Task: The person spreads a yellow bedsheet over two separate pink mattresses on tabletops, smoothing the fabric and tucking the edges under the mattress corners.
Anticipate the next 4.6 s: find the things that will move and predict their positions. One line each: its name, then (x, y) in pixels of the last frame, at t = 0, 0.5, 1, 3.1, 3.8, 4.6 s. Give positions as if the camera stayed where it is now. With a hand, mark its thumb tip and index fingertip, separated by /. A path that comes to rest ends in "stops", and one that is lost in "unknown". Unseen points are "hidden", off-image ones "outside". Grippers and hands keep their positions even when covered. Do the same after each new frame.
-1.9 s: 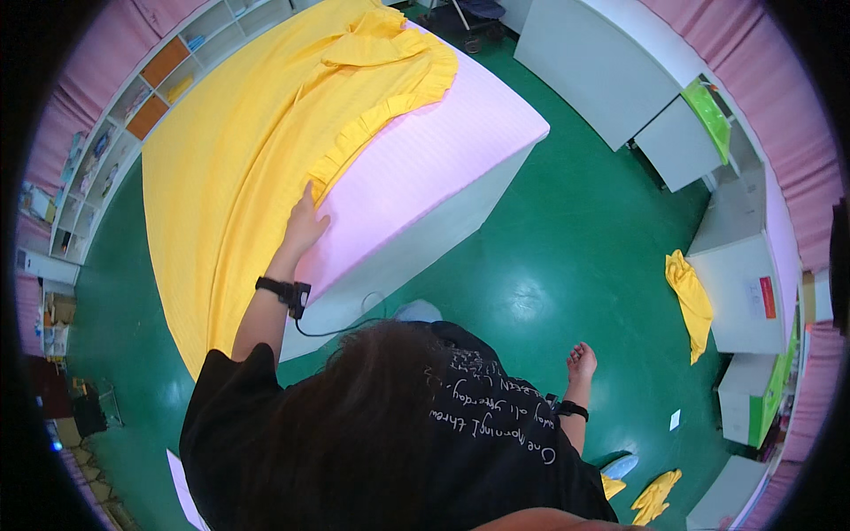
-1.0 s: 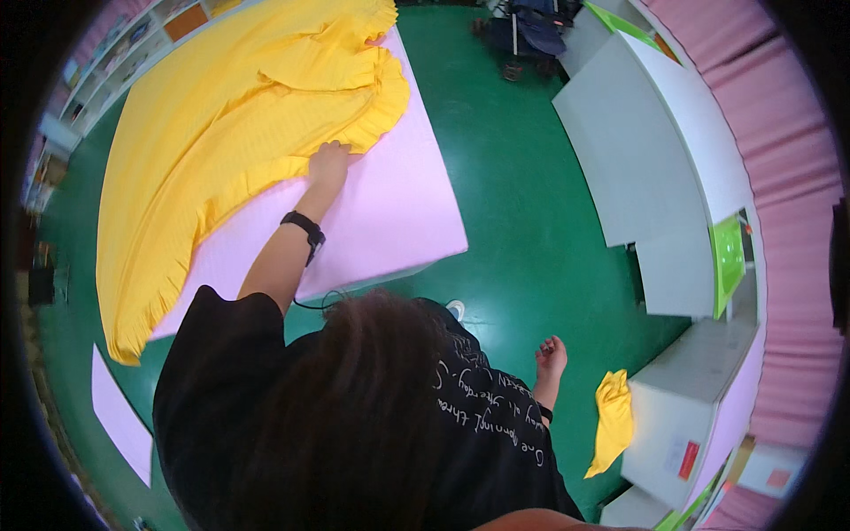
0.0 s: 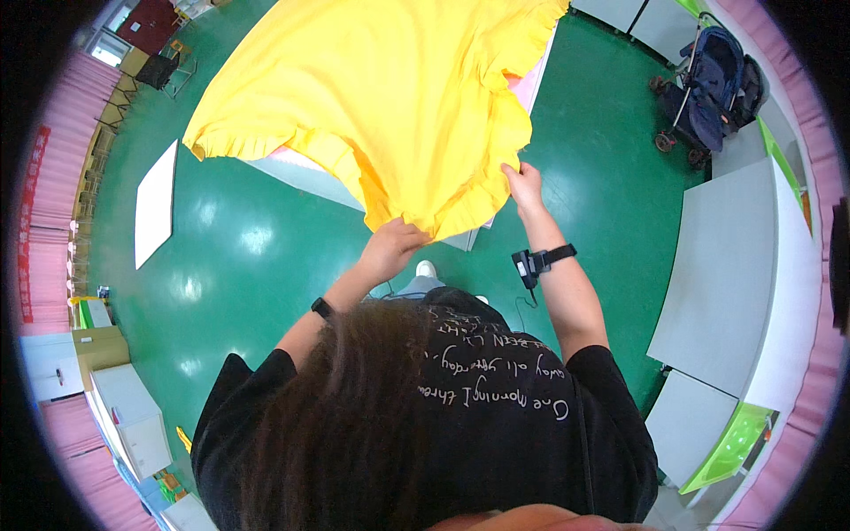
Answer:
yellow ruffled bedsheet: (385, 80) (402, 87) (408, 116) (381, 63) (411, 63) (411, 63)
left hand: (417, 246)/(425, 239) (437, 274)/(442, 270) (440, 272)/(447, 269) (337, 185)/(340, 186) (376, 208)/(377, 212) (457, 241)/(457, 238)
right hand: (504, 163)/(504, 169) (527, 242)/(523, 244) (504, 220)/(495, 216) (520, 205)/(508, 209) (511, 270)/(514, 273) (473, 416)/(470, 414)

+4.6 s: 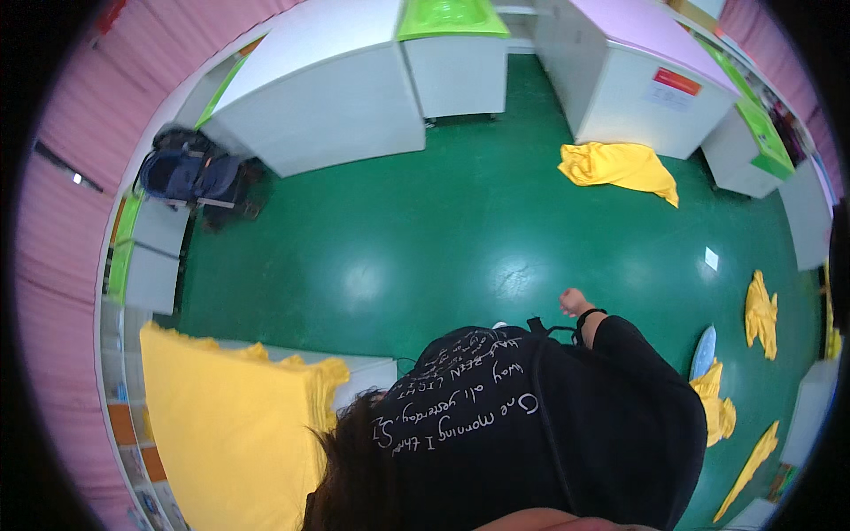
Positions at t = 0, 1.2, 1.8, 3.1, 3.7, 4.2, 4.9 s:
yellow ruffled bedsheet: (620, 167) (620, 167) (620, 167) (620, 167) (620, 167) (619, 163) (628, 148)
left hand: (392, 383)/(391, 382) (491, 233)/(488, 236) (517, 217)/(513, 219) (586, 137)/(583, 141) (593, 173)/(594, 177) (584, 178)/(584, 179) (599, 164)/(593, 161)
right hand: (558, 299)/(558, 302) (635, 290)/(632, 296) (644, 294)/(642, 300) (681, 185)/(679, 189) (660, 205)/(665, 210) (663, 192)/(669, 194) (658, 197)/(663, 202)

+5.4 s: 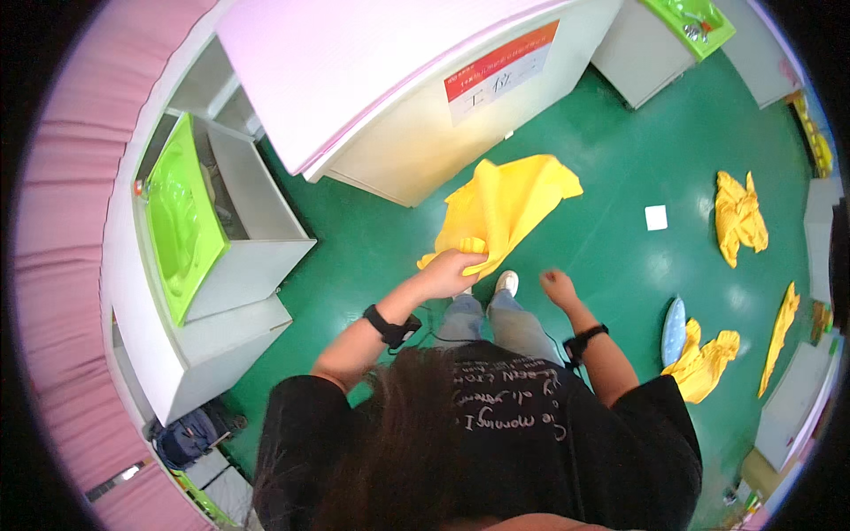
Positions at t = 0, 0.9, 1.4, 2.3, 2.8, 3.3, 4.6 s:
yellow ruffled bedsheet: (502, 206) (531, 220) (541, 222) (571, 73) (335, 43) (374, 35) (353, 75)
left hand: (479, 275)/(487, 258) (548, 188)/(545, 180) (553, 193)/(546, 178) outside (232, 79)/(221, 72) (317, 108)/(319, 91) (207, 123)/(223, 110)
right hand: (542, 280)/(548, 281) (506, 255)/(513, 227) (601, 239)/(593, 229) unknown

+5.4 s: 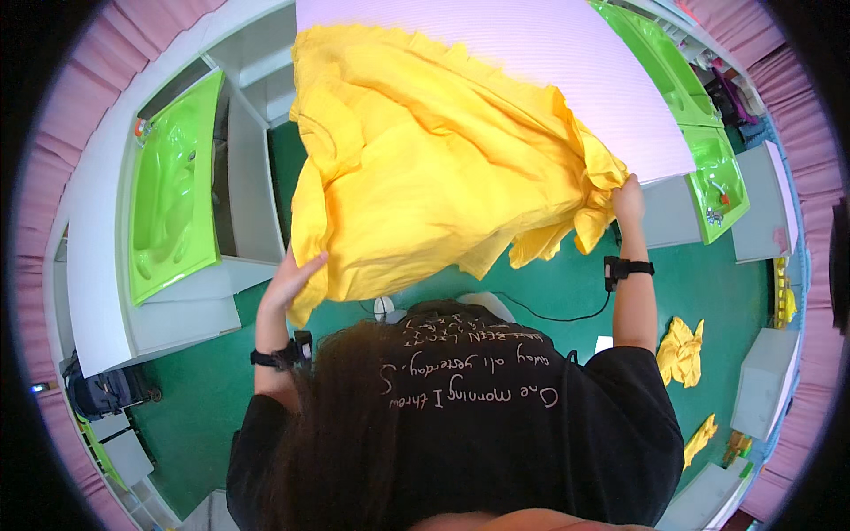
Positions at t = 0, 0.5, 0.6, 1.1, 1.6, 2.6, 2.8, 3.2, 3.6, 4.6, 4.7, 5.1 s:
yellow ruffled bedsheet: (432, 159) (454, 165) (450, 163) (518, 125) (489, 135) (524, 130) (524, 130) (537, 115) (549, 112) (542, 115) (541, 117) (536, 123)
left hand: (323, 253)/(315, 233) (368, 254)/(329, 234) (368, 251)/(337, 234) (350, 113)/(315, 104) (538, 231)/(523, 217) (593, 163)/(579, 158) (592, 159)/(584, 159) (625, 76)/(619, 81) (631, 148)/(621, 126) (626, 153)/(617, 130) stops
right hand: (619, 188)/(625, 183) (641, 193)/(626, 180) (644, 211)/(624, 194) (705, 1)/outside (660, 166)/(659, 154) (701, 151)/(694, 149) (691, 163)/(681, 165) (718, 128)/(712, 118) (694, 155)/(686, 149) (677, 166)/(675, 161) (680, 164)/(677, 159) (668, 166)/(665, 164)

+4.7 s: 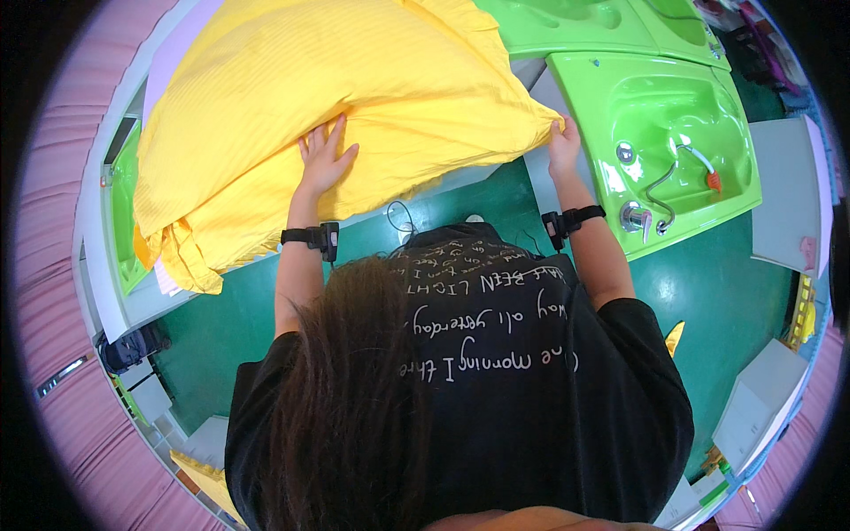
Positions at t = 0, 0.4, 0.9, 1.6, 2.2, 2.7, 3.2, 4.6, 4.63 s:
yellow ruffled bedsheet: (332, 100) (331, 107) (311, 116) (290, 92) (290, 92) (261, 84) (247, 126) (240, 161) (240, 161)
left hand: (356, 147)/(342, 117) (358, 152)/(343, 123) (359, 164)/(342, 134) (287, 261)/(272, 243) (268, 366)/(263, 358) (240, 352)/(239, 345) (189, 322)/(189, 314) (156, 238)/(156, 234) (153, 236)/(154, 233)
right hand: (551, 122)/(550, 114) (545, 124)/(543, 120) (537, 117)/(521, 110) (436, 200)/(439, 201) (211, 240)/(208, 228) (188, 242)/(196, 225) (163, 269)/(166, 269) (165, 293)/(173, 287) (166, 292)/(174, 288)

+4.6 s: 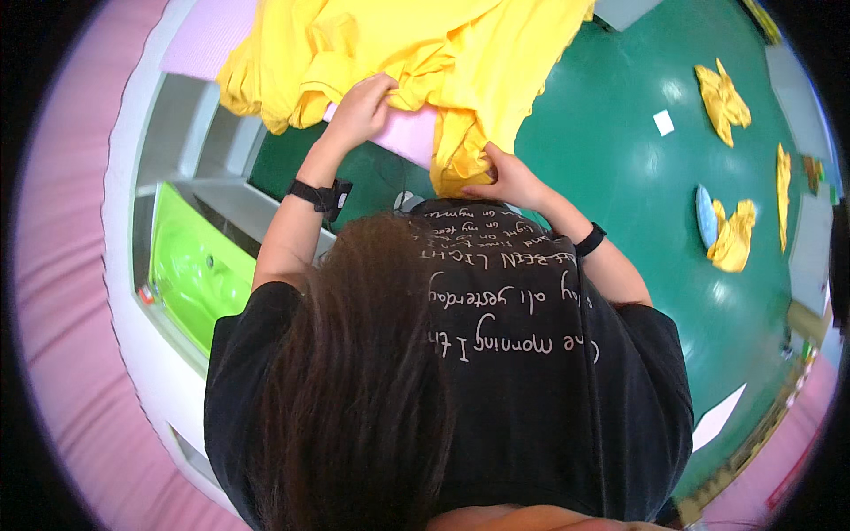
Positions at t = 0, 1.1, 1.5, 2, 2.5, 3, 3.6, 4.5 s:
yellow ruffled bedsheet: (418, 40) (422, 53) (421, 49) (405, 57) (435, 15) (441, 7) (456, 17) (407, 20)
left hand: (389, 102)/(392, 90) (306, 118)/(310, 113) (289, 92)/(300, 91) (285, 103)/(292, 101) (329, 126)/(336, 96) (323, 121)/(319, 118) (246, 89)/(228, 75) (147, 62)/(143, 65)
right hand: (464, 191)/(478, 167) (502, 223)/(505, 215) (510, 175)/(491, 165) (484, 195)/(481, 183) (488, 180)/(490, 170) (493, 191)/(490, 184) (538, 167)/(556, 170) (396, 93)/(413, 82)

